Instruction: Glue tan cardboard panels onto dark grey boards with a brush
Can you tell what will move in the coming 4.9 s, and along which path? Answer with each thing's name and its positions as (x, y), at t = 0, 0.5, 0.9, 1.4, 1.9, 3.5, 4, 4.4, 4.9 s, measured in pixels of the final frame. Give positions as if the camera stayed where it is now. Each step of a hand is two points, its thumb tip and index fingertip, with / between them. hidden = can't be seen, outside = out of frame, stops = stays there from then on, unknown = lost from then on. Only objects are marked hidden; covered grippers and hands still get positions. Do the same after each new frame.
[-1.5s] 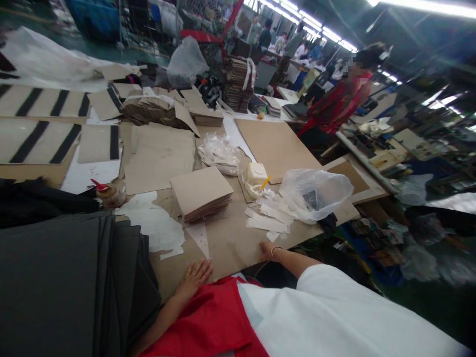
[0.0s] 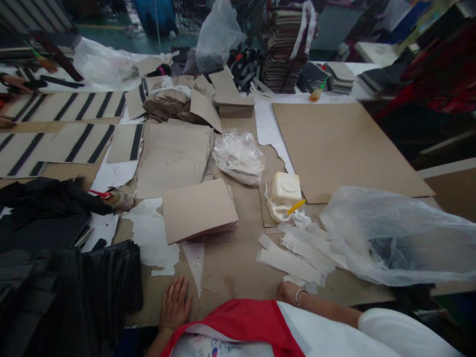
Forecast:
yellow-handled glue brush: (295, 208) (295, 208) (295, 208) (295, 208) (295, 208) (291, 228) (289, 225) (287, 222) (178, 204)
dark grey board: (3, 313) (3, 313) (3, 313) outside (59, 355) (211, 291) (212, 303) stops

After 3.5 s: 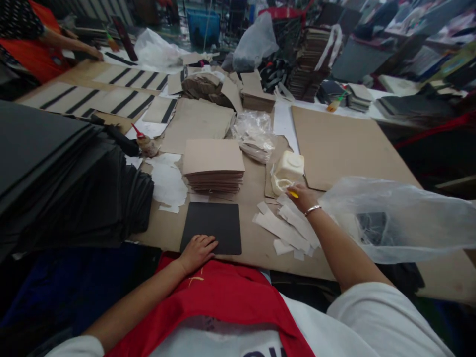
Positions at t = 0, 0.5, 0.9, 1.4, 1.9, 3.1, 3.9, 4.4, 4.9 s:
yellow-handled glue brush: (292, 193) (291, 179) (290, 163) (204, 137) (252, 128) (253, 167) (247, 227) (244, 224) (243, 223)
dark grey board: (213, 227) (215, 249) stops
tan cardboard panel: (213, 156) (213, 156) (213, 156) (213, 156) (213, 156) (172, 113) (213, 222) stops
left hand: (213, 254)/(217, 244) (214, 252)/(218, 241) (225, 189)/(226, 173) (225, 184)/(225, 169) (225, 177)/(226, 168) (171, 149)/(166, 140) (187, 228)/(186, 237) stops

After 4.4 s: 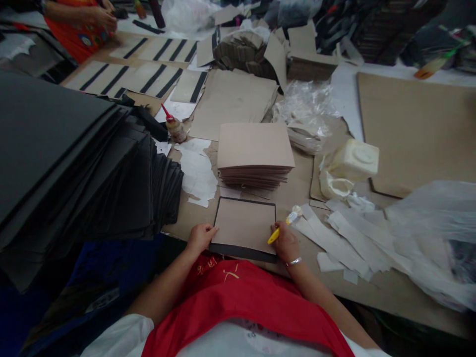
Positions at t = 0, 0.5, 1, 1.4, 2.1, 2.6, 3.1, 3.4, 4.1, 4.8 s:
yellow-handled glue brush: (280, 229) (280, 228) (273, 218) (276, 212) (302, 218) (319, 230) (309, 233) (290, 238) (294, 217) (267, 230)
white paper strip: hidden hidden hidden hidden hidden (315, 220) (279, 226) (262, 236) (250, 224) (247, 230)
left hand: (217, 227)/(213, 237) (219, 228)/(213, 237) (224, 226)/(233, 218) (239, 238)/(240, 222) (241, 243)/(242, 225) (243, 247)/(248, 237) (274, 237)/(266, 212) (255, 226)/(249, 227) (226, 218)/(224, 221) (237, 229)/(235, 232)
right hand: (272, 228)/(273, 225) (273, 227)/(274, 224) (270, 226)/(266, 218) (270, 209)/(267, 205) (294, 211)/(292, 215) (314, 230)/(315, 226) (295, 234)/(298, 228) (275, 240)/(282, 232) (289, 214)/(287, 208) (258, 235)/(257, 226)

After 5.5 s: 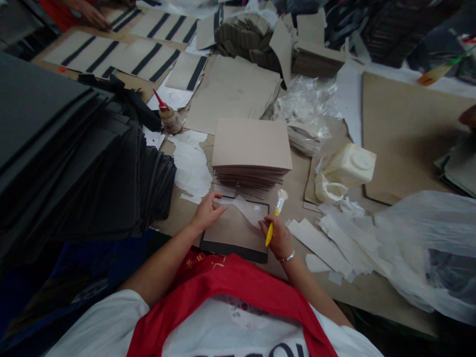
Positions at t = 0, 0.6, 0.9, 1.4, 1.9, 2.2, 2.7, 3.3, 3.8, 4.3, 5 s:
yellow-handled glue brush: (274, 222) (282, 229) (277, 210) (275, 207) (286, 209) (261, 218) (271, 221) (272, 239) (262, 232) (263, 230) (265, 229)
white paper strip: (243, 207) (244, 218) (240, 208) (240, 204) (244, 207) (241, 222) stops
left hand: (225, 206)/(222, 200) (229, 209)/(224, 209) (219, 205)/(217, 210) (218, 204)/(214, 211) (215, 203)/(209, 207) (246, 230)/(246, 209) (196, 223)/(196, 219) (196, 215)/(196, 202) (201, 208)/(204, 204) (184, 195)/(189, 194) (209, 204)/(209, 198)
right hand: (261, 223)/(263, 220) (268, 230)/(273, 227) (266, 210)/(271, 207) (265, 207)/(271, 203) (271, 209)/(279, 204) (254, 225)/(252, 216) (264, 226)/(262, 215) (261, 243)/(260, 235) (256, 238)/(252, 230) (256, 236)/(253, 227) (258, 233)/(256, 225)

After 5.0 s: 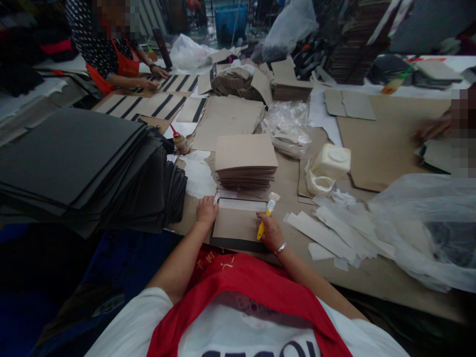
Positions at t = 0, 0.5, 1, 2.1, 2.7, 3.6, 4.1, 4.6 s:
yellow-handled glue brush: (265, 219) (265, 215) (258, 208) (210, 194) (305, 225) (286, 222) (241, 139) hidden
dark grey board: (68, 154) (68, 154) (95, 150) (80, 135) (238, 213) (241, 223) (245, 226) (245, 226)
left hand: (215, 204)/(215, 200) (217, 206)/(220, 204) (52, 189)/(16, 159) outside (202, 226)/(199, 219) (212, 219)/(209, 213) (257, 180)/(257, 163) (256, 176)/(256, 164)
right hand: (260, 223)/(256, 216) (261, 224)/(258, 216) (242, 217)/(242, 208) (196, 206)/(193, 191) (293, 219)/(295, 217) (277, 222)/(280, 216) (232, 137)/(235, 144) unknown

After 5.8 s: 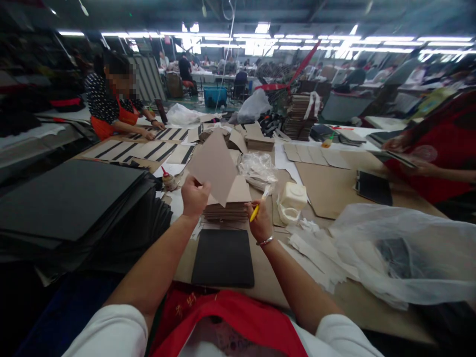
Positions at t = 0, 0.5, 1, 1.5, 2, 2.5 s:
yellow-handled glue brush: (259, 206) (269, 240) (261, 259) (256, 245) stops
tan cardboard panel: (213, 167) (227, 229) (224, 257) (222, 248) stops
left hand: (208, 183)/(206, 181) (226, 246)/(226, 239) (203, 256)/(204, 266) (199, 250)/(196, 259) stops
right hand: (248, 205)/(252, 205) (252, 238)/(258, 235) (251, 259)/(251, 258) (246, 246)/(249, 247) stops

